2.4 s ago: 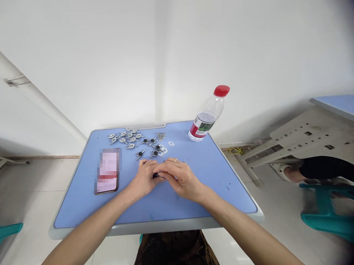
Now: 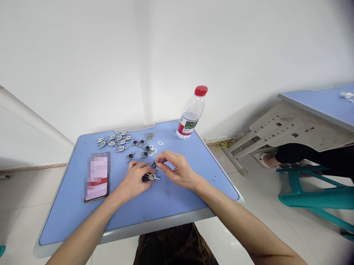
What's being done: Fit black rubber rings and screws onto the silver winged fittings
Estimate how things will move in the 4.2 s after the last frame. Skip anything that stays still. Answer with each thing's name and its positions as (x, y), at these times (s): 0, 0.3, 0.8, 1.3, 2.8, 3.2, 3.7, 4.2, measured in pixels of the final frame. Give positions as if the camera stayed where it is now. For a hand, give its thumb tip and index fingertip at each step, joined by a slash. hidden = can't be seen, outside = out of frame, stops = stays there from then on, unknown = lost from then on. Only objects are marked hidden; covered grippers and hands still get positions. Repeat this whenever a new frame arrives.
silver winged fitting: (150, 177) (151, 177) (151, 178) (151, 178) (122, 151) stops
silver winged fitting: (131, 155) (131, 155) (131, 155) (131, 155) (131, 155) (131, 155) (130, 164) (144, 181)
small thin screwdriver: (157, 169) (157, 169) (157, 170) hidden (165, 159) (166, 159) (169, 158) (170, 157)
left hand: (150, 179)/(155, 176) (151, 179)/(156, 176) (153, 180)/(156, 178) (153, 179)/(154, 179) (123, 154)/(124, 151) (121, 151)/(123, 144) (130, 168)/(135, 163) (142, 184)/(150, 173)
right hand: (160, 163)/(157, 164) (160, 162)/(158, 163) (158, 165)/(153, 165) (155, 168)/(152, 172) (167, 149)/(163, 146) (167, 149)/(163, 146) (169, 147)/(165, 145) (172, 145)/(168, 142)

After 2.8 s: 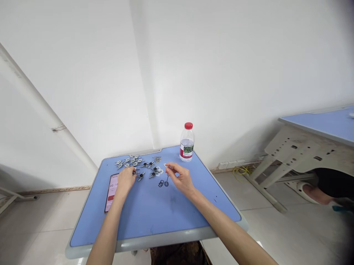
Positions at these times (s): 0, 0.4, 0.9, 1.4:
silver winged fitting: (141, 176) (141, 176) (141, 183) (152, 197)
left hand: (135, 174)/(136, 172) (133, 172)/(136, 166) (140, 187)/(145, 182) (150, 201)/(157, 191)

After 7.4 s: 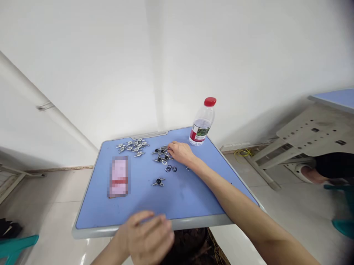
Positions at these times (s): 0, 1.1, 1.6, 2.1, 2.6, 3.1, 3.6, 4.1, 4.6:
right hand: (169, 150)/(169, 151) (162, 169)/(158, 170) (164, 171)/(163, 175) (164, 179)/(164, 181) (164, 179)/(164, 181) (182, 159)/(180, 162) (173, 166)/(170, 168) (170, 169)/(167, 171) (179, 165)/(177, 167)

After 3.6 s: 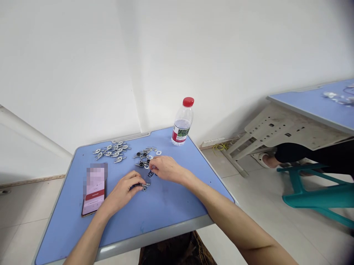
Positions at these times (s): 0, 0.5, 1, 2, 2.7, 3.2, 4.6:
black rubber ring: hidden hidden hidden (153, 172) (143, 180) (140, 180) (142, 184)
left hand: (142, 185)/(146, 186) (143, 187)/(146, 182) (142, 187)/(146, 181) (142, 187)/(146, 182) (142, 185)/(142, 185) (139, 179)/(138, 185) (143, 187)/(144, 183)
right hand: (155, 168)/(152, 171) (152, 172)/(149, 174) (161, 166)/(159, 169) (158, 173)/(157, 174) (148, 178)/(146, 183) (146, 179)/(145, 183) (148, 170)/(146, 172)

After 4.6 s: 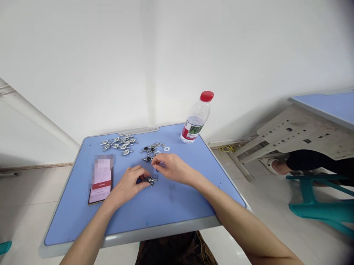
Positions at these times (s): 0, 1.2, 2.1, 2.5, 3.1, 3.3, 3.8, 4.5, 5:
silver oval cover plate: (166, 149) (166, 149) (166, 150) (166, 150) (165, 151) (154, 163) (145, 169) (149, 172) (153, 179)
left hand: (149, 182)/(151, 178) (142, 178)/(148, 174) (143, 175)/(146, 173) (143, 175)/(146, 173) (141, 170)/(144, 170) (143, 169)/(144, 168) (142, 167)/(142, 173) (146, 172)/(144, 177) (150, 183)/(150, 178)
right hand: (157, 165)/(154, 167) (184, 160)/(182, 162) (169, 151)/(168, 149) (168, 152)/(166, 150) (165, 151)/(165, 153) (154, 161)/(153, 163) (151, 163)/(147, 166) (154, 172)/(153, 174) (163, 176)/(161, 180)

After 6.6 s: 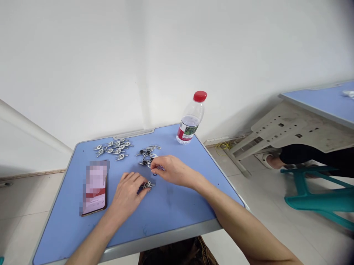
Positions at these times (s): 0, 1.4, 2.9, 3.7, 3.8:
left hand: (148, 186)/(147, 186) (145, 188)/(146, 188) (151, 190)/(152, 193) stops
right hand: (155, 170)/(154, 173) (156, 183)/(157, 187) (176, 153)/(175, 157) stops

